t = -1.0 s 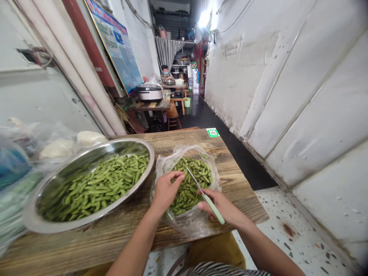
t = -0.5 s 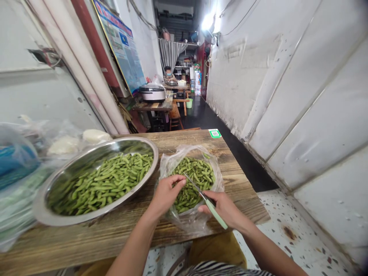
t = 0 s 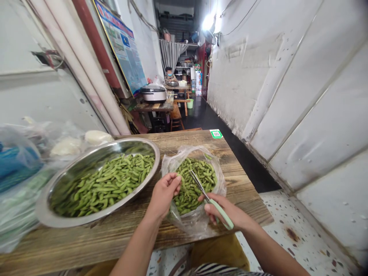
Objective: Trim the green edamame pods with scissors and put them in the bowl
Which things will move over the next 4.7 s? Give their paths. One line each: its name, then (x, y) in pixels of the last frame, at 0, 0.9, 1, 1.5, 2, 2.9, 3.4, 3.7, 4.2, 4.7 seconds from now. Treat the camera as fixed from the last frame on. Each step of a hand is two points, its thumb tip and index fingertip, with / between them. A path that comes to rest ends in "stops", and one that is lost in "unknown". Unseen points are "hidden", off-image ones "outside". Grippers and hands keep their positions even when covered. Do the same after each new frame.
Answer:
scissors with pale green handles: (208, 199) (203, 202) (201, 201) (204, 199) (212, 196) (213, 197) (206, 201) (204, 201) (206, 201) (206, 198)
green edamame pod: (178, 177) (179, 184) (182, 187) (157, 175) hidden hidden hidden hidden hidden hidden
left hand: (182, 177)/(182, 178) (182, 179)/(178, 182) (186, 181)/(182, 183) (155, 177)/(152, 176) (188, 179)/(188, 181) (187, 177)/(189, 176) (189, 184)/(190, 182) (190, 185)/(190, 185) (190, 180)/(188, 183) (188, 181)/(186, 183)
right hand: (203, 205)/(199, 203) (194, 213)/(195, 207) (193, 212)/(194, 206) (196, 205)/(199, 205) (205, 200)/(204, 199) (207, 199)/(205, 201) (199, 206)/(200, 206) (195, 208)/(202, 210) (200, 208)/(197, 205) (198, 206)/(197, 201)

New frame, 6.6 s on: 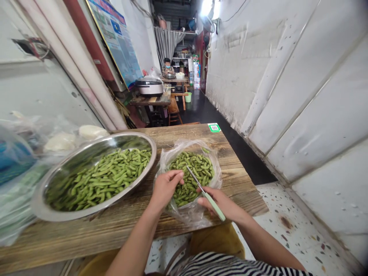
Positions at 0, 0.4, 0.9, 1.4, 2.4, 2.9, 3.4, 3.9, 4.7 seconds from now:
scissors with pale green handles: (205, 193) (201, 196) (204, 192) (215, 186) (206, 191) (204, 194) (207, 189) (207, 191) (214, 185)
green edamame pod: (179, 175) (182, 177) (172, 175) hidden hidden hidden hidden hidden hidden
green edamame pod: hidden hidden hidden hidden (184, 177) (180, 173) (176, 172) (180, 171) hidden
left hand: (184, 173)/(185, 176) (185, 176)/(186, 182) (173, 174)/(174, 172) (195, 174)/(201, 175) (189, 175)/(188, 177) (186, 175)/(182, 174) (178, 169)/(177, 173) (182, 170)/(180, 170) (197, 185)/(199, 185)
right hand: (196, 201)/(196, 195) (194, 208)/(196, 203) (196, 200)/(200, 199) (209, 188)/(207, 185) (198, 197)/(199, 196) (197, 201)/(195, 197) (200, 193)/(199, 193) (200, 195)/(199, 195) (207, 188)/(205, 186)

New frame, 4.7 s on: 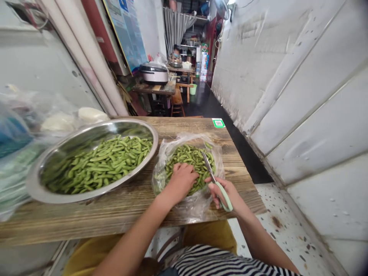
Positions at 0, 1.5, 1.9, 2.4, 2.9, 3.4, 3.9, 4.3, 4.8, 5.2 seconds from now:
scissors with pale green handles: (215, 182) (208, 190) (204, 192) (203, 192) (215, 182) (214, 183) (208, 185) (210, 187) (206, 190) (206, 190)
green edamame pod: hidden (186, 168) (178, 168) (185, 172) (181, 168) hidden hidden hidden hidden hidden
left hand: (197, 179)/(198, 180) (188, 170)/(187, 164) (182, 167)/(179, 166) (187, 170)/(183, 171) (183, 166)/(178, 167) (193, 171)/(192, 175) (186, 168)/(189, 167) (189, 169)/(188, 170) (191, 175)/(189, 174) (184, 166)/(180, 166)
right hand: (207, 184)/(205, 182) (202, 195)/(197, 192) (197, 196)/(195, 193) (196, 197)/(193, 194) (207, 184)/(206, 184) (207, 186)/(206, 185) (201, 189)/(201, 187) (204, 191)/(201, 189) (199, 196)/(199, 194) (201, 194)/(196, 192)

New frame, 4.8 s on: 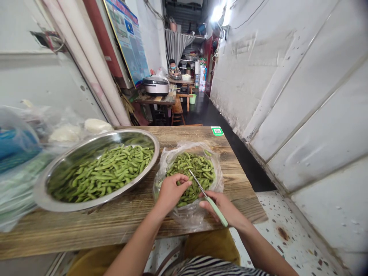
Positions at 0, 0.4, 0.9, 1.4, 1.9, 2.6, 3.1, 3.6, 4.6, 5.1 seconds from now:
scissors with pale green handles: (206, 197) (206, 197) (204, 198) (212, 187) (211, 190) (203, 196) (205, 196) (203, 196) (209, 193) (205, 196)
green edamame pod: (186, 181) (180, 174) (183, 177) hidden hidden hidden hidden hidden hidden hidden
green edamame pod: hidden hidden hidden hidden hidden (183, 177) (175, 169) (183, 176) hidden hidden
left hand: (191, 182)/(189, 181) (185, 173)/(180, 173) (188, 175)/(182, 180) (135, 154)/(128, 149) (189, 175)/(190, 176) (187, 176)/(187, 174) (182, 170)/(178, 170) (187, 174)/(182, 176) (188, 180)/(188, 185) (187, 178)/(189, 176)
right hand: (199, 203)/(199, 202) (200, 201)/(196, 200) (197, 204)/(196, 202) (206, 191)/(204, 190) (204, 194)/(203, 193) (195, 205)/(197, 201) (198, 199)/(196, 198) (196, 201)/(194, 199) (202, 198)/(200, 194) (198, 203)/(196, 199)

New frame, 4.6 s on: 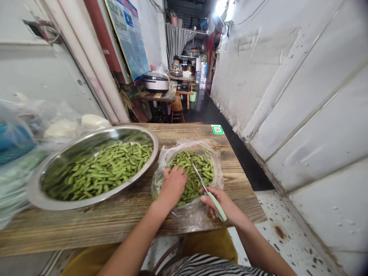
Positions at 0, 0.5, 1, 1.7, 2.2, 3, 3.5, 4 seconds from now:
left hand: (187, 179)/(187, 184) (186, 177)/(188, 175) (189, 177)/(188, 176) (188, 175)/(183, 176) (169, 171)/(173, 163) (175, 170)/(179, 168) (187, 177)/(189, 174) (187, 175)/(188, 176)
right hand: (201, 198)/(199, 193) (197, 203)/(195, 198) (196, 204)/(200, 203) (194, 201)/(193, 202) (203, 193)/(202, 192) (204, 194)/(203, 193) (202, 197)/(202, 195) (199, 202)/(197, 197)

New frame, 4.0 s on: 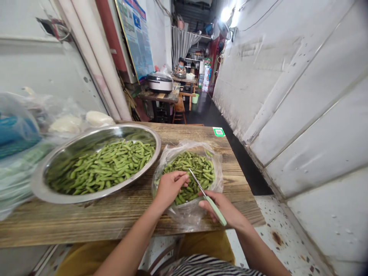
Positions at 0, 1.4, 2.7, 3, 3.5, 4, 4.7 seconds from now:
green edamame pod: (185, 176) (169, 168) hidden hidden hidden hidden hidden
green edamame pod: hidden hidden (181, 179) (181, 178) (175, 171) (176, 173) hidden
left hand: (189, 175)/(189, 176) (172, 166)/(169, 167) (185, 179)/(186, 179) (184, 179)/(185, 178) (179, 171)/(175, 172) (184, 175)/(179, 177) (189, 182)/(184, 185)
right hand: (199, 202)/(197, 197) (197, 200)/(196, 200) (197, 202)/(197, 200) (196, 204)/(200, 203) (199, 206)/(195, 209) (194, 204)/(197, 207) (202, 200)/(199, 199)

